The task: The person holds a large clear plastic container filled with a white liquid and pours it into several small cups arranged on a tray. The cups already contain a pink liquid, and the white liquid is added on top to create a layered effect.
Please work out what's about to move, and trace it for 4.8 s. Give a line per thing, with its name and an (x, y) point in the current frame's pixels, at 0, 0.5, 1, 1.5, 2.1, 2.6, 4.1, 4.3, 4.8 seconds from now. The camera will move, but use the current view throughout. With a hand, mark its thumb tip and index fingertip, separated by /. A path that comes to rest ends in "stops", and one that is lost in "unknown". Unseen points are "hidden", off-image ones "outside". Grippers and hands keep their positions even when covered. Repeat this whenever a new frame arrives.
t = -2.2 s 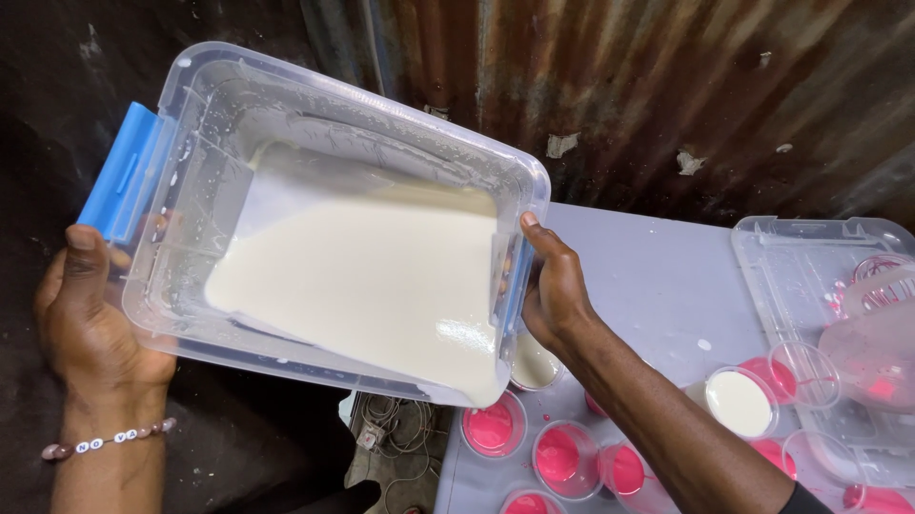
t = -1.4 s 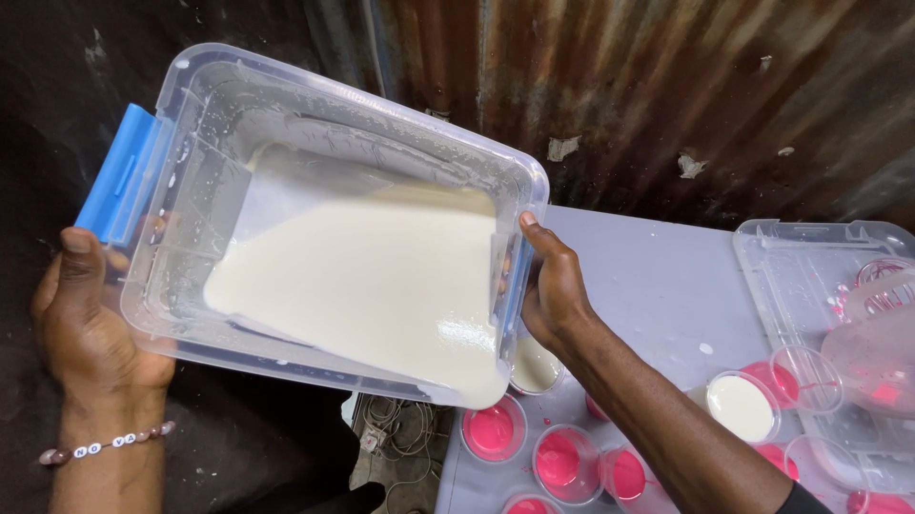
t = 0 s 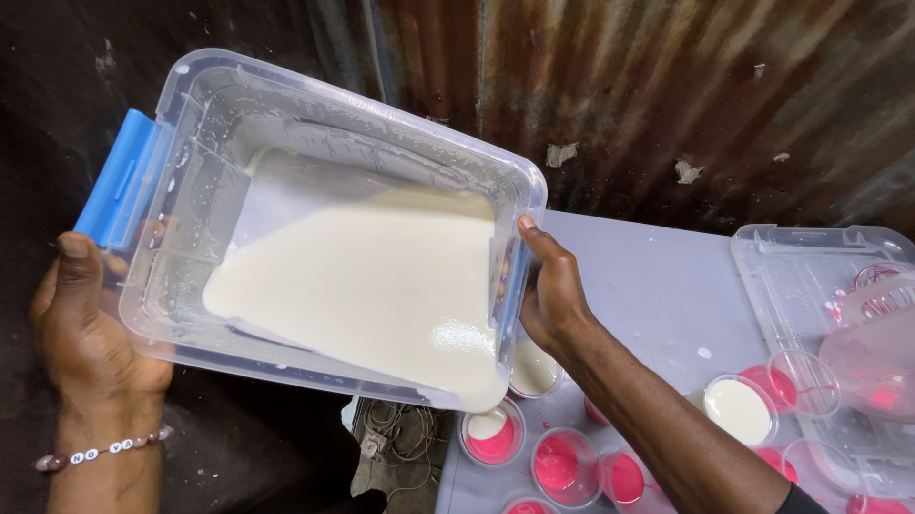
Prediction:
left hand: (73, 245)/(115, 278) (69, 244)/(115, 272) (67, 242)/(112, 269) (63, 240)/(110, 272) (57, 243)/(106, 272) (59, 242)/(107, 268) (46, 240)/(98, 266) stops

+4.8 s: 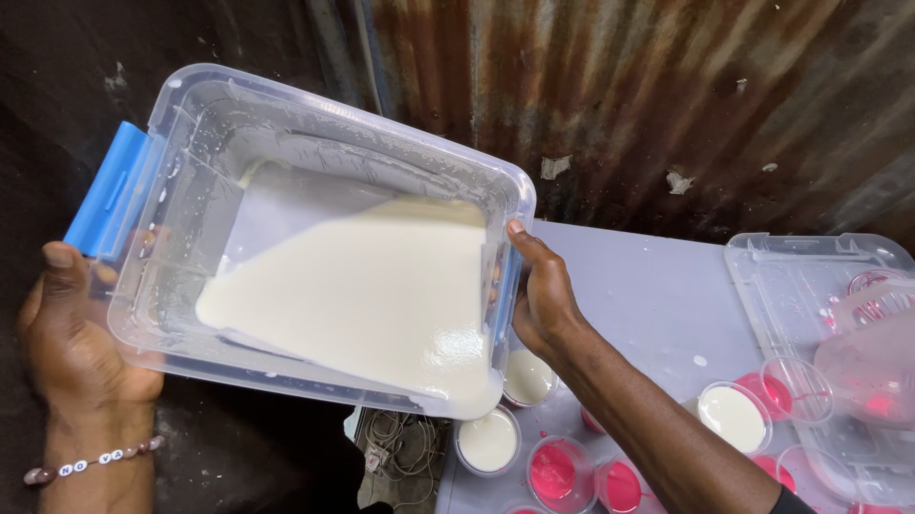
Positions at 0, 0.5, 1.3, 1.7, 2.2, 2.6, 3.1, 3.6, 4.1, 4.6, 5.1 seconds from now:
large clear plastic container with blue latches: (319, 240) (324, 248) (335, 261) (354, 266) (371, 253) (376, 241) (390, 220) (404, 211) stops
left hand: (55, 253)/(104, 282) (63, 248)/(111, 281) (80, 255)/(117, 287) (109, 267)/(141, 298) (122, 257)/(155, 292) (122, 242)/(151, 279) (133, 216)/(163, 260) (153, 201)/(175, 246) (155, 193)/(177, 244) (149, 188)/(175, 239) (147, 187)/(173, 235)
right hand: (512, 224)/(507, 254) (515, 226)/(508, 252) (524, 231)/(504, 247) (543, 234)/(520, 249) (563, 228)/(537, 239) (571, 215)/(545, 225) (588, 204)/(580, 234) (603, 214)/(595, 250) (607, 215)/(593, 243) stops

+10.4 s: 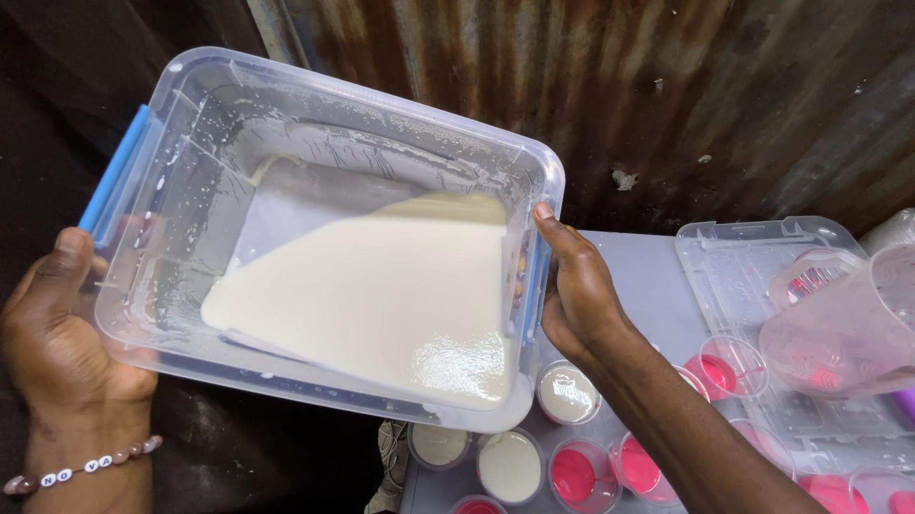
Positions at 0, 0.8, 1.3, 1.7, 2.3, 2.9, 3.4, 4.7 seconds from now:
large clear plastic container with blue latches: (329, 240) (337, 240) (376, 210) (440, 198) (561, 202) (587, 200) (590, 194) (599, 191)
left hand: (80, 237)/(94, 279) (121, 236)/(111, 245) (157, 197)/(147, 216) (209, 172)/(201, 193) (341, 187)/(322, 196) (388, 203)/(390, 214) (402, 218)/(390, 223) (421, 217)/(418, 225)
right hand: (540, 209)/(523, 225) (539, 205)/(548, 238) (585, 179)/(586, 205) (650, 177)/(667, 215) (744, 201)/(740, 215) (755, 185)/(745, 202) (757, 177)/(750, 199) (757, 188)/(747, 200)

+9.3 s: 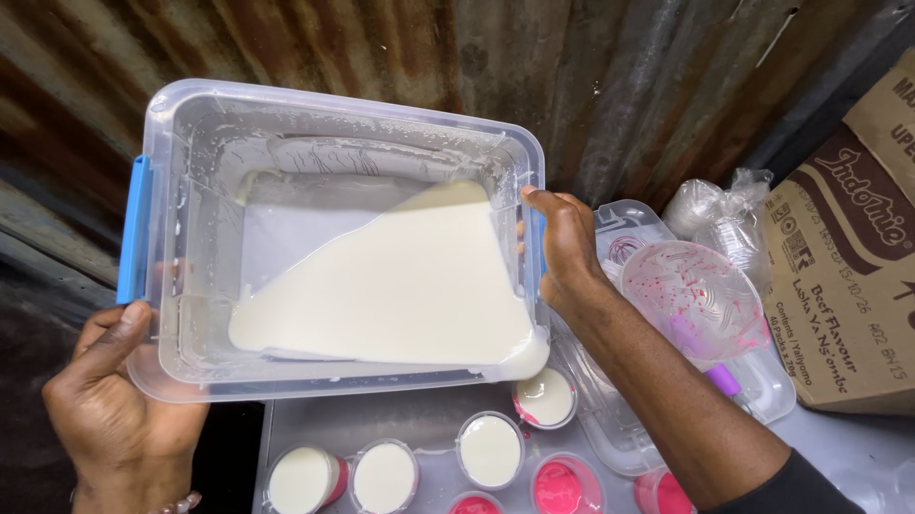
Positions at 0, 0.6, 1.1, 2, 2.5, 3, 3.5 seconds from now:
large clear plastic container with blue latches: (339, 240) (339, 241) (346, 252) (345, 293) (349, 295) (337, 309) (344, 329)
left hand: (141, 314)/(129, 325) (141, 316)/(131, 326) (154, 322)/(145, 332) (202, 351)/(200, 351) (219, 363)/(216, 360) (213, 370)/(224, 363) (143, 443)/(162, 414)
right hand: (527, 191)/(528, 205) (525, 190)/(529, 208) (522, 193)/(524, 211) (489, 229)/(492, 233) (487, 231)/(489, 240) (475, 242)/(520, 204) (549, 386)/(559, 345)

